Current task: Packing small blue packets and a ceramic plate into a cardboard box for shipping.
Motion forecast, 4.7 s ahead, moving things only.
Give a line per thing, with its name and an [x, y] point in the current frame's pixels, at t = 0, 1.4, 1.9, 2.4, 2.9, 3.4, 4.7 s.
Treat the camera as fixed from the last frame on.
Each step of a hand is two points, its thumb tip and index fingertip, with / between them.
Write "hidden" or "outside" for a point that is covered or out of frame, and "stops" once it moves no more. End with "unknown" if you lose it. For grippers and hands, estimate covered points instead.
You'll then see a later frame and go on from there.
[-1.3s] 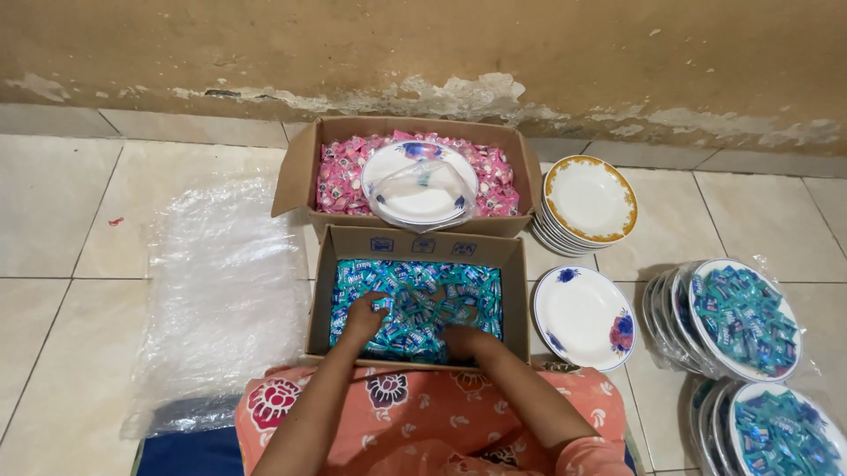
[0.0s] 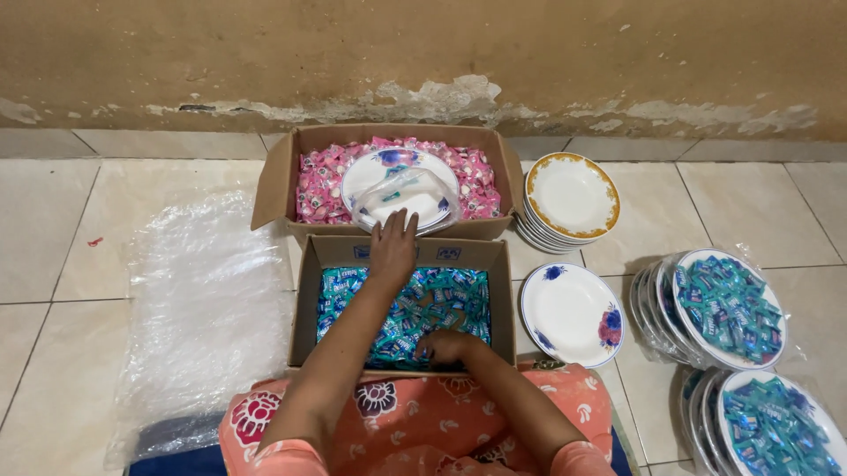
bunch of small blue packets: hidden hidden [411, 218] [404, 193] stops
left hand: [414, 244]/[415, 215] [369, 347]/[371, 345] [356, 334]/[362, 315] [356, 328]/[360, 315] [351, 324]/[363, 310] [370, 304]/[372, 294] [376, 350]/[382, 333]
right hand: [432, 367]/[420, 358] [429, 359]/[429, 353] [417, 225]/[412, 212] [405, 270]/[402, 261] [434, 366]/[421, 356] [449, 334]/[432, 321] [434, 318]/[432, 311]

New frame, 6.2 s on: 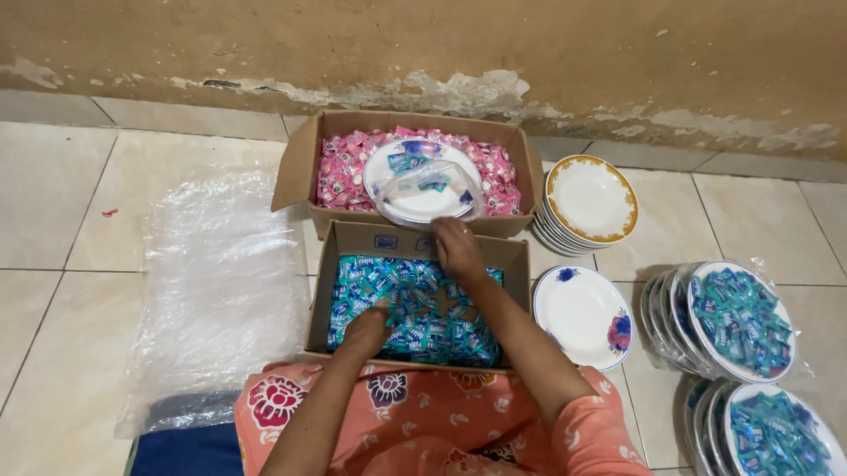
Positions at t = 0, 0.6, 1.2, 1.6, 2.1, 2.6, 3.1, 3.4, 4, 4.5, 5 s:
bunch of small blue packets: hidden hidden hidden [397, 292] [415, 204] [407, 192] stops
bunch of small blue packets: hidden hidden hidden hidden hidden [471, 290] [453, 197] [441, 194] stops
left hand: [394, 329]/[390, 321] [390, 336]/[387, 325] [389, 331]/[390, 320] [398, 280]/[391, 286] [413, 192]/[410, 203] [398, 310]/[394, 295] [383, 331]/[379, 312] [385, 333]/[379, 315] [387, 340]/[385, 317] [389, 336]/[393, 313] [376, 319]/[403, 303]
right hand: [437, 238]/[428, 227] [444, 363]/[435, 349] [457, 308]/[455, 285] [470, 296]/[465, 287] [476, 303]/[470, 284] [464, 296]/[468, 281] [449, 202]/[456, 188] [455, 204]/[451, 185] [443, 318]/[435, 288] [441, 365]/[425, 352] [449, 317]/[448, 309]

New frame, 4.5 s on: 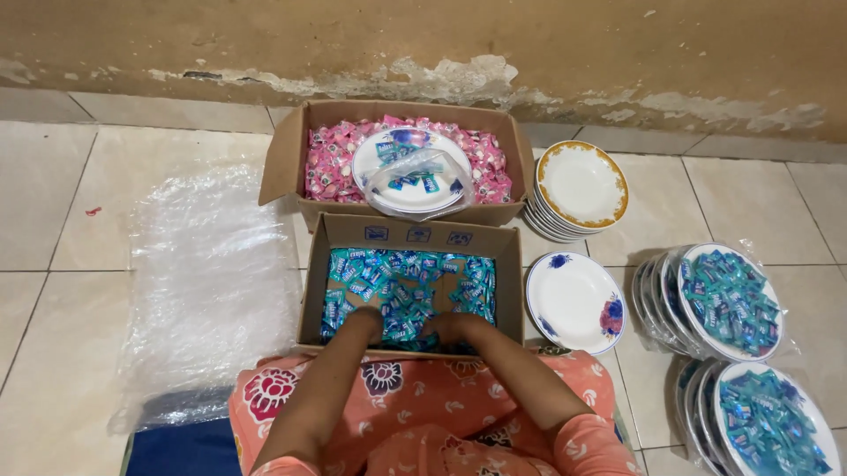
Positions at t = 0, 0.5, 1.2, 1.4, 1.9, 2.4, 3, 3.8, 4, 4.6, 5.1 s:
bunch of small blue packets: hidden hidden hidden hidden [444, 239] [426, 189] [419, 184] [419, 184] [419, 184] hidden hidden
bunch of small blue packets: hidden hidden hidden hidden hidden hidden hidden [378, 296] [401, 231] [402, 187] [392, 187]
left hand: [383, 329]/[387, 306] [370, 312]/[397, 295] [378, 311]/[386, 295] [376, 309]/[380, 282] [378, 314]/[381, 291] [366, 315]/[383, 306] [377, 321]/[382, 309] [382, 303]/[380, 286] [406, 232]/[394, 220] [412, 195]/[401, 177] [382, 330]/[390, 328]
right hand: [436, 356]/[420, 343] [442, 307]/[442, 300] [461, 273]/[467, 273] [463, 275]/[468, 271] [446, 247]/[449, 237] [432, 204]/[422, 193] [439, 349]/[423, 341] [450, 343]/[436, 326] [444, 339]/[436, 319] [444, 336]/[439, 325] [443, 331]/[436, 326]

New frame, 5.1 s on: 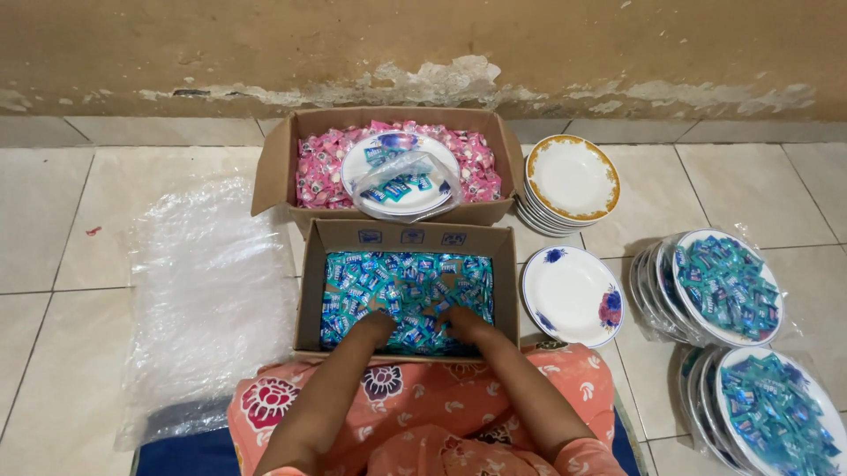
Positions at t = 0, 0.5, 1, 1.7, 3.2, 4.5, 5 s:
bunch of small blue packets: hidden hidden hidden [434, 193] [417, 187] hidden hidden
bunch of small blue packets: hidden hidden hidden hidden [380, 318] [420, 222] [400, 188]
left hand: [382, 335]/[391, 333] [381, 329]/[382, 335] [373, 324]/[379, 319] [377, 316]/[380, 306] [376, 324]/[377, 315] [427, 230]/[423, 230] [406, 221]/[400, 195]
right hand: [442, 333]/[435, 329] [445, 339]/[437, 333] [442, 344]/[435, 334] [428, 193]/[433, 183] [450, 291]/[449, 283] [449, 283]/[458, 291] [454, 279]/[458, 287]

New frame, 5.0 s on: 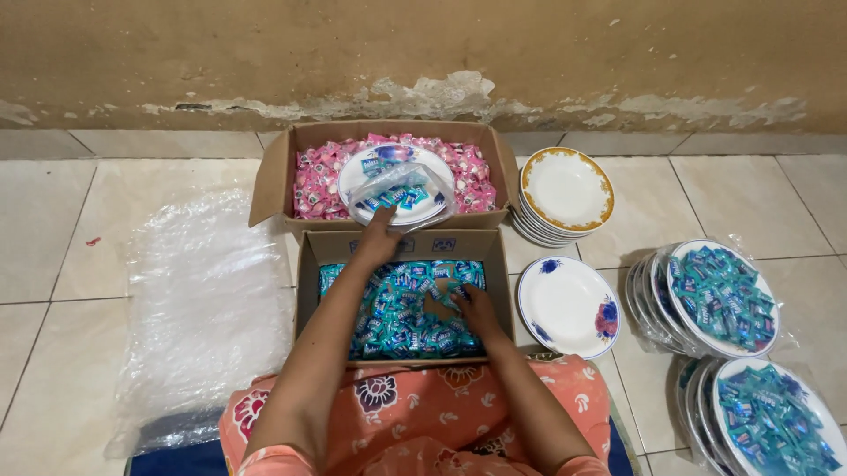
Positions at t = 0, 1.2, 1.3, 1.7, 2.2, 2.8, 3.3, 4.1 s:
bunch of small blue packets: hidden [459, 294] [457, 295] [436, 240] [408, 196] hidden hidden hidden
bunch of small blue packets: hidden hidden hidden hidden hidden hidden [366, 326] [400, 244]
left hand: [399, 233]/[394, 207] [377, 296]/[388, 286] [379, 297]/[389, 288] [362, 327]/[374, 321] [360, 326]/[374, 322] [367, 331]/[375, 326] [363, 329]/[374, 324] [396, 228]/[395, 226]
right hand: [447, 291]/[451, 298] [446, 300]/[449, 293] [446, 300]/[450, 293] [435, 246]/[439, 232] [429, 223]/[421, 214] [426, 362]/[421, 347] [434, 310]/[428, 294] [458, 302]/[459, 276]

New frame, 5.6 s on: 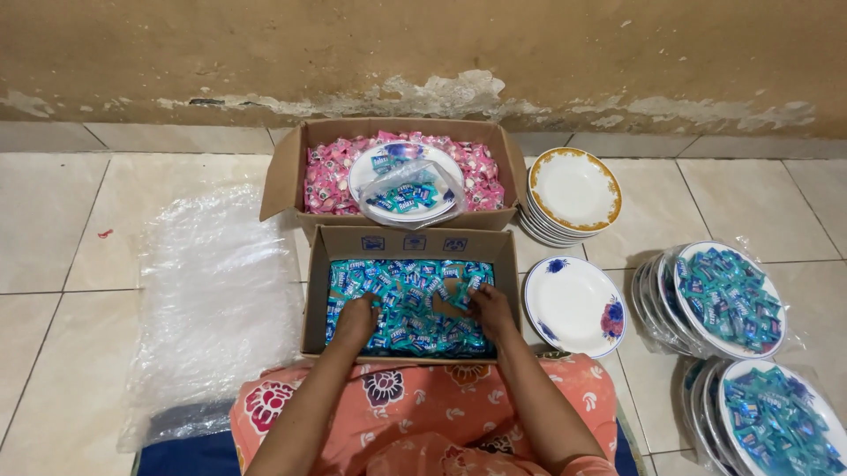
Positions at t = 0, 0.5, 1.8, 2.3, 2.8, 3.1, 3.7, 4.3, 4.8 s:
bunch of small blue packets: [462, 299] [440, 205] hidden hidden hidden hidden hidden hidden hidden
bunch of small blue packets: hidden hidden [373, 320] [370, 318] [406, 234] [400, 201] hidden hidden hidden
bunch of small blue packets: hidden hidden hidden hidden hidden hidden hidden [463, 275] [434, 200]
left hand: [375, 310]/[378, 301] [371, 325]/[381, 311] [379, 324]/[378, 317] [373, 320]/[376, 315] [407, 226]/[399, 224] [406, 196]/[381, 195] [389, 342]/[398, 312] [380, 340]/[381, 337] [389, 342]/[390, 342]
right hand: [468, 289]/[475, 294] [441, 207]/[439, 196] [435, 343]/[434, 339] [466, 280]/[464, 280] [464, 294]/[462, 285] [463, 301]/[458, 291] [468, 291]/[465, 281] [461, 271]/[459, 273] [441, 203]/[445, 195]

